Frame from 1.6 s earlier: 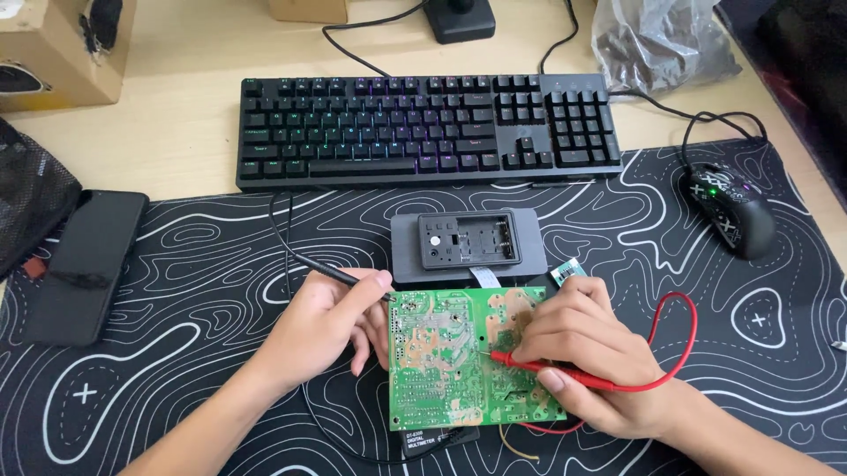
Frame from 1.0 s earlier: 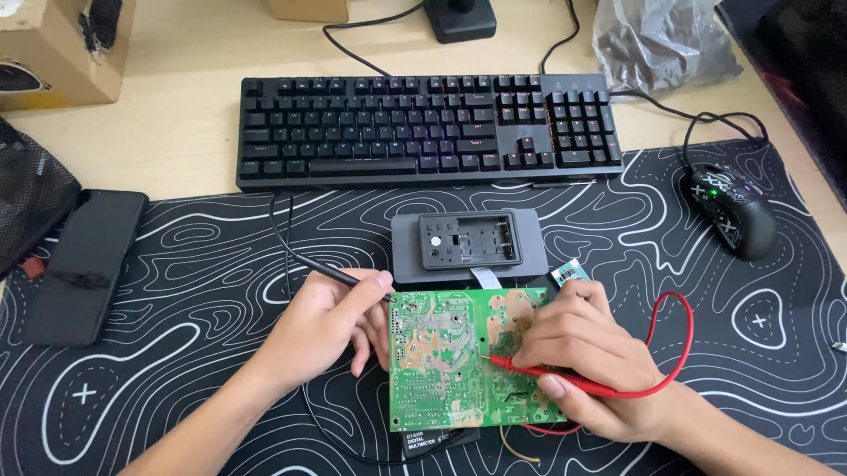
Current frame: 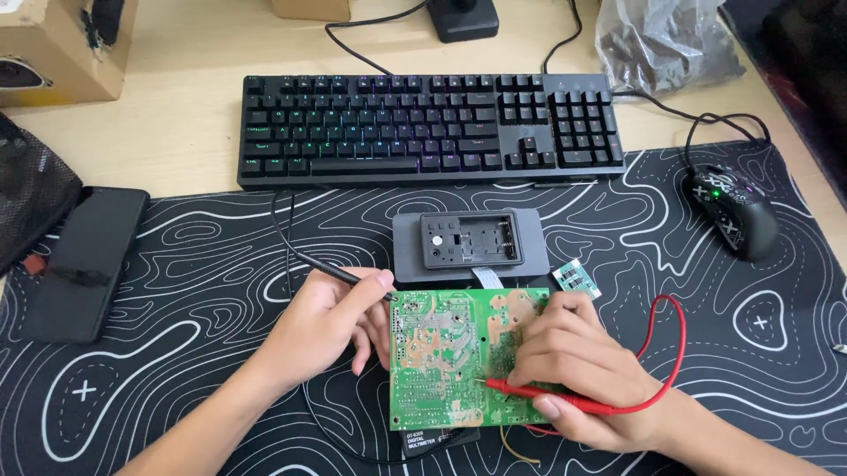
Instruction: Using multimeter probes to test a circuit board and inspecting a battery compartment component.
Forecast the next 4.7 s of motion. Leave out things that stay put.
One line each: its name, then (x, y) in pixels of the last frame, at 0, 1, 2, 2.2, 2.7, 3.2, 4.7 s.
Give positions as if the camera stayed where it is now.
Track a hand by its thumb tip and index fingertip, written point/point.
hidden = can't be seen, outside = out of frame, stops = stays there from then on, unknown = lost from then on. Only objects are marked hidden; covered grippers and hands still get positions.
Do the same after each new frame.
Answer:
red multimeter probe: (547, 397) (555, 368) (533, 355) (532, 358) (537, 358) (542, 369) (540, 384)
right hand: (541, 399)/(514, 386) (545, 370)/(520, 351) (523, 365)/(501, 338) (523, 368)/(500, 343) (527, 368)/(507, 343) (536, 373)/(513, 358) (532, 388)/(508, 372)

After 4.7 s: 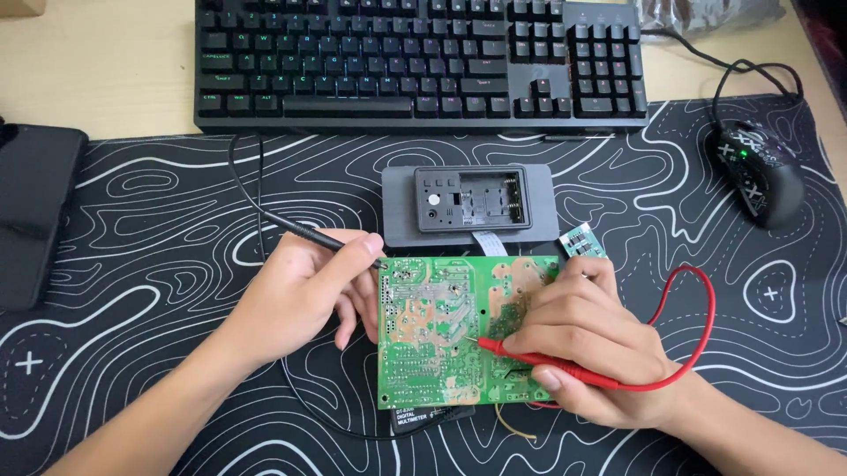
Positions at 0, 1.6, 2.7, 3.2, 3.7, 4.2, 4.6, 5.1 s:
red multimeter probe: (545, 362) (607, 329) (606, 332) (605, 323) (606, 323) (613, 299) (613, 295) (613, 291)
black multimeter probe: (323, 239) (351, 202) (351, 202) (351, 202) (317, 240) stops
right hand: (538, 367)/(509, 347) (602, 318)/(577, 324) (601, 323)/(575, 325) (602, 312)/(574, 323) (599, 309)/(578, 318) (611, 287)/(586, 295) (610, 281)/(587, 289) (609, 277)/(587, 284)

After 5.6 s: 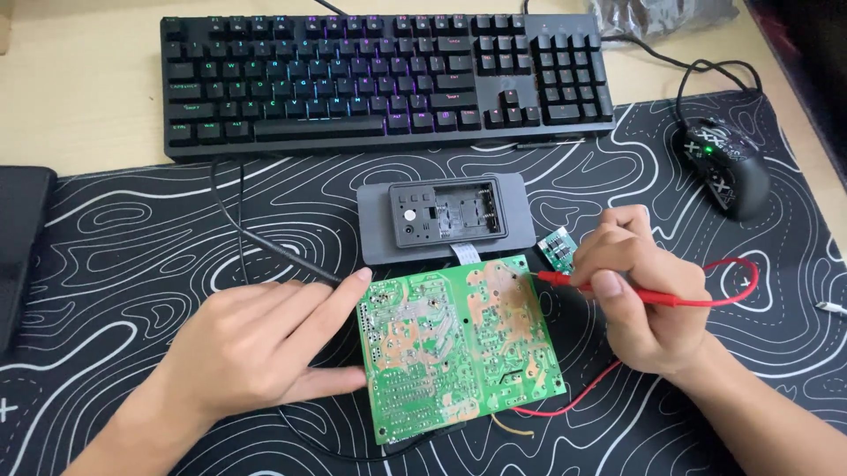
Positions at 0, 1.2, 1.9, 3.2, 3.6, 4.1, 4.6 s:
red multimeter probe: (606, 288) (601, 156) (607, 188) (592, 236) (590, 227) (579, 230) (580, 227)
left hand: (375, 371)/(360, 276) (386, 446)/(365, 276) (388, 438)/(366, 277) (394, 435)/(366, 282) (388, 436)/(366, 282) (391, 435)/(367, 284) (349, 462)/(354, 271)
right hand: (603, 275)/(583, 289) (602, 169)/(582, 133) (623, 188)/(586, 177) (609, 218)/(574, 234) (608, 209)/(572, 226) (590, 213)/(559, 231) (588, 229)/(577, 232)

